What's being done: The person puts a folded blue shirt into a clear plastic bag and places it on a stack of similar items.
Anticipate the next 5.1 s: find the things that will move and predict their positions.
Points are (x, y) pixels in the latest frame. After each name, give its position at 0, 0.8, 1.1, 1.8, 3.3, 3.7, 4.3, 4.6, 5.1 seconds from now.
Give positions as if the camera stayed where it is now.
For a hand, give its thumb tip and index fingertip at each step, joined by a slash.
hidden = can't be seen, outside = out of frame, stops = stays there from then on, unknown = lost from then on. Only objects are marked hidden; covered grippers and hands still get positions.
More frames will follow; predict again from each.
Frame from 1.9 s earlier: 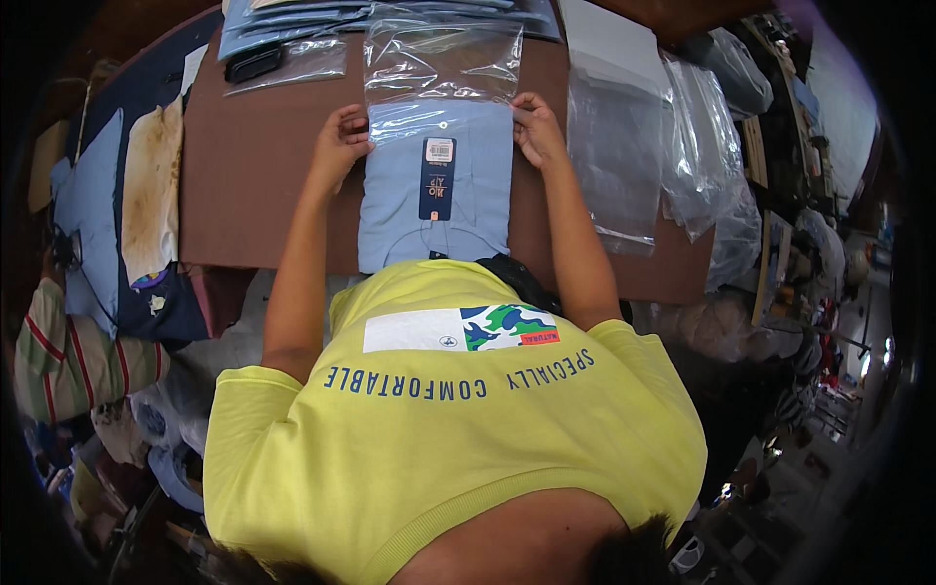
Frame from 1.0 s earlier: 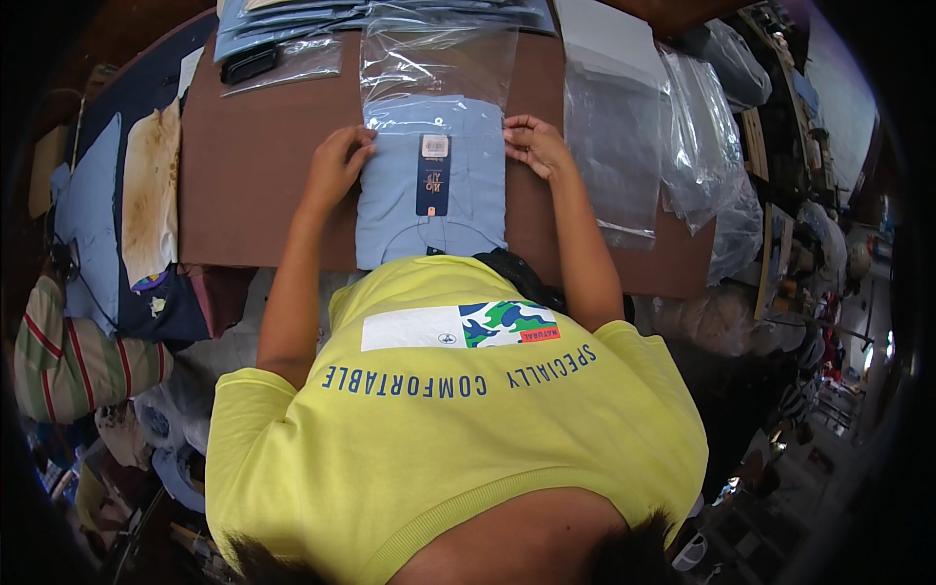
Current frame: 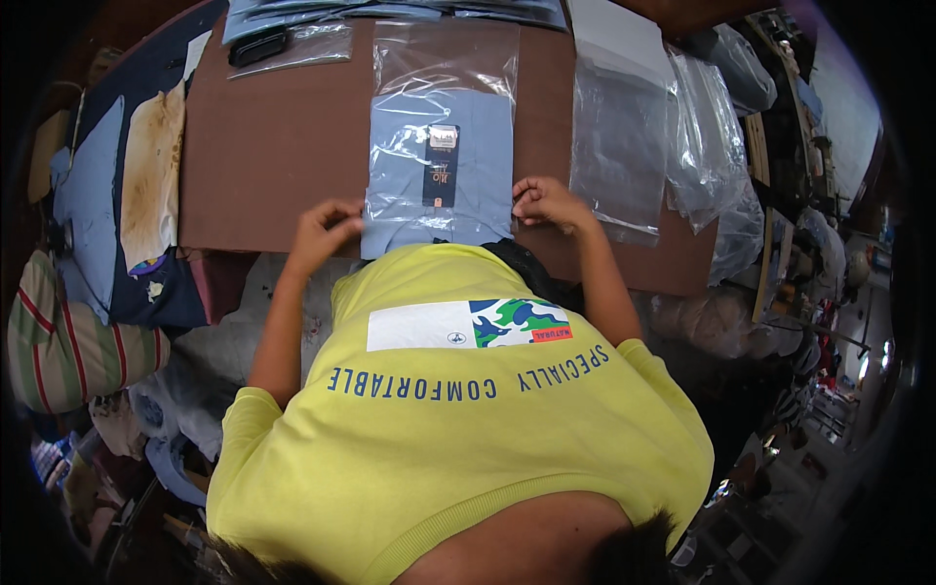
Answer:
folded blue shirt: (440, 170) (439, 171) (444, 129) (442, 116) (432, 112) (431, 129) (432, 127) (484, 74) (474, 115)
clear plastic bag: (442, 120) (439, 149) (444, 116) (442, 113) (433, 127) (431, 145) (430, 141) (480, 91) (468, 124)
left hand: (357, 214)/(355, 203) (374, 252)/(368, 236) (377, 206)/(370, 169) (384, 194)/(392, 178) (374, 217)/(385, 197) (370, 244)/(381, 215) (422, 191)/(404, 163) (435, 163)/(449, 149) (395, 194)/(400, 199)
right hand: (513, 198)/(515, 185) (491, 231)/(489, 212) (497, 185)/(506, 159) (481, 197)/(476, 180) (492, 219)/(482, 209) (513, 240)/(504, 227) (478, 163)/(478, 148) (419, 116)/(435, 83) (438, 163)/(426, 136)

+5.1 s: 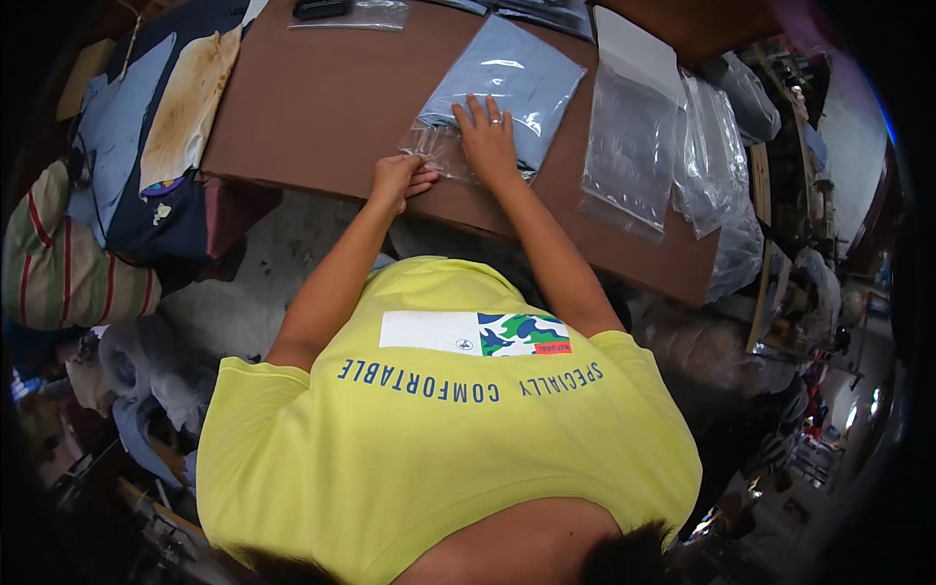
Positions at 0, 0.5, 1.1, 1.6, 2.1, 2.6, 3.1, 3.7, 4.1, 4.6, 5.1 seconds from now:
folded blue shirt: (505, 94) (502, 91) (503, 96) (502, 95) (502, 101) (504, 96) (498, 102) (499, 100) (489, 127) (491, 121) (492, 116)
clear plastic bag: (499, 101) (497, 100) (500, 109) (498, 109) (499, 114) (500, 114) (495, 115) (495, 115) (486, 139) (488, 128) (492, 116)
left hand: (422, 155)/(425, 161) (411, 152)/(415, 134) (490, 148)/(511, 122) (512, 159)/(537, 131) (530, 159)/(551, 142) (523, 154)/(541, 125) (425, 188)/(438, 177) (402, 218)/(434, 160) (399, 212)/(418, 199) (417, 156)/(413, 149) (429, 109)/(420, 115)
right hand: (466, 133)/(459, 106) (460, 157)/(461, 134) (455, 206)/(459, 200) (531, 202)/(525, 186) (531, 199)/(529, 192) (530, 231)/(530, 222) (458, 138)/(460, 109) (510, 191)/(515, 153) (525, 265)/(519, 222) (526, 215)/(528, 209) (543, 159)/(540, 162)

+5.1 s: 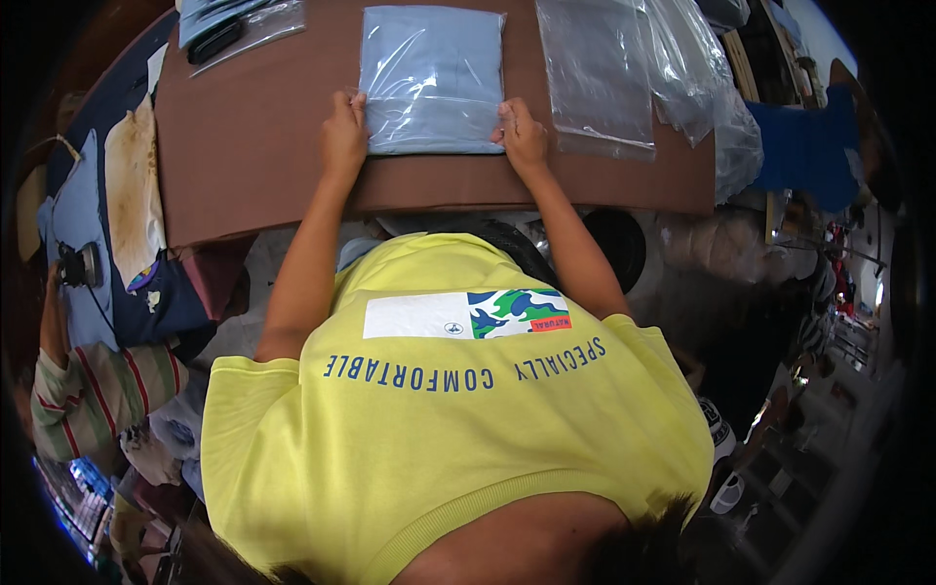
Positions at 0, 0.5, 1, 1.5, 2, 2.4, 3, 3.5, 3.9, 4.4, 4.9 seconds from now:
folded blue shirt: (433, 80) (440, 72) (440, 66) (443, 64) (427, 117) (425, 130) (425, 85) (427, 93) (425, 92) (423, 91) (432, 86)
clear plastic bag: (433, 80) (440, 72) (440, 66) (443, 64) (427, 117) (425, 130) (425, 85) (427, 93) (425, 92) (423, 91) (432, 86)
left hand: (363, 98)/(356, 106) (366, 94)/(358, 99) (377, 83)/(358, 89) (379, 88)/(381, 72) (364, 155)/(364, 133) (364, 219)/(390, 186) (320, 97)/(314, 86) (416, 76)/(401, 42) (438, 90)/(428, 57) (435, 89)/(426, 59) (406, 98)/(366, 62)
right hand: (503, 108)/(501, 111) (511, 110)/(506, 109) (504, 88)/(508, 101) (505, 87)/(512, 74) (504, 144)/(490, 121) (519, 170)/(490, 132) (514, 105)/(517, 90) (454, 76)/(463, 44) (443, 86)/(450, 51) (442, 83)/(449, 53) (485, 89)/(502, 66)

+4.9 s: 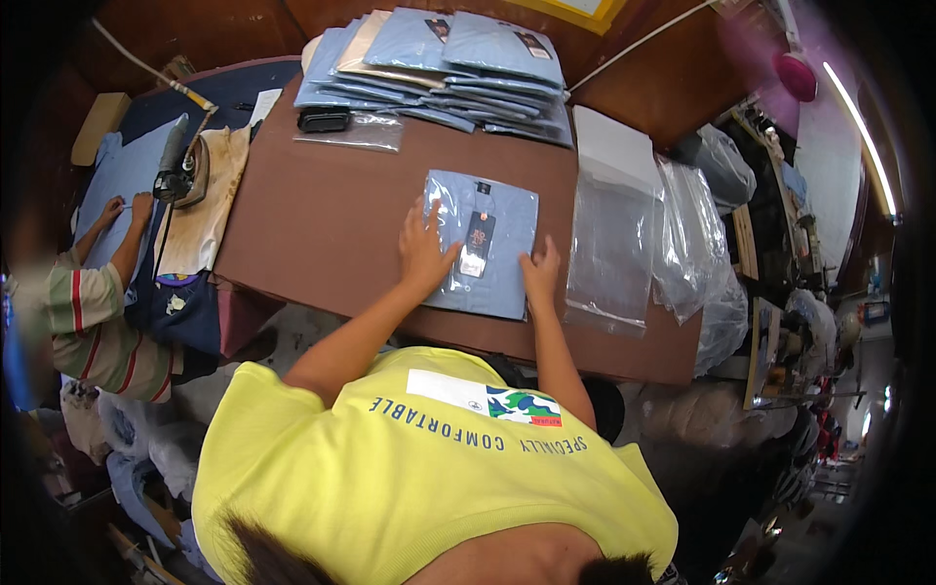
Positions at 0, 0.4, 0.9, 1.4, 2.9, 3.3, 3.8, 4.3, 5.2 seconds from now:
folded blue shirt: (477, 243) (424, 217) (469, 36) (466, 40) stops
clear plastic bag: (477, 243) (424, 217) (469, 36) (466, 40) stops
left hand: (455, 248)/(434, 206) (377, 250)/(360, 214) (448, 65)/(442, 37) (480, 95)/(497, 62) (382, 100)/(363, 99) (370, 82)/(363, 93) (376, 86)/(341, 62) (385, 83)/(386, 61) (446, 75)/(414, 39)
right hand: (517, 256)/(535, 238) (474, 246)/(491, 217) (540, 59)/(563, 56) (509, 206)/(520, 189) (515, 204)/(525, 187) (515, 204)/(525, 187) (513, 203)/(523, 185) stops

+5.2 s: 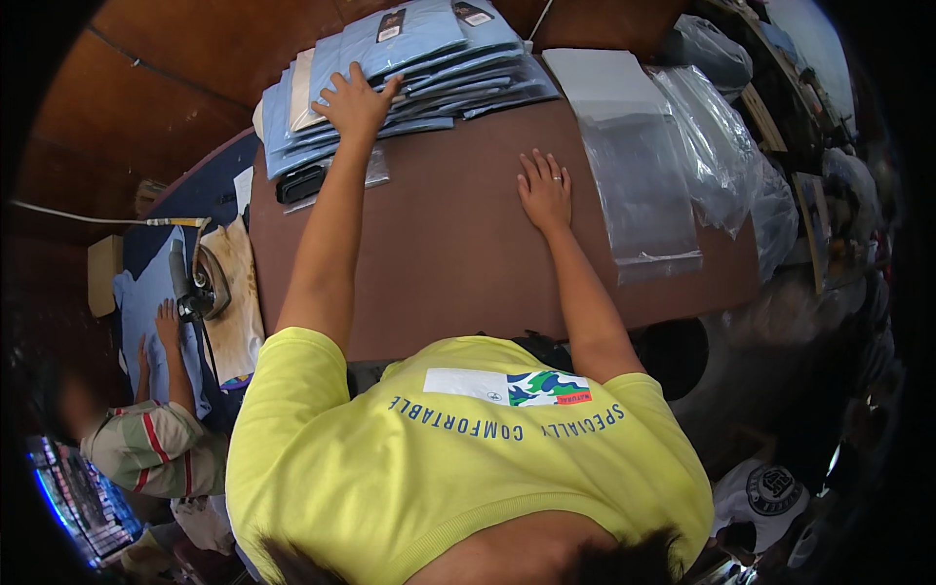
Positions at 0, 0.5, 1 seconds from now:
left hand: (401, 81)/(351, 62) (415, 95)/(362, 58) (420, 96)/(458, 93)

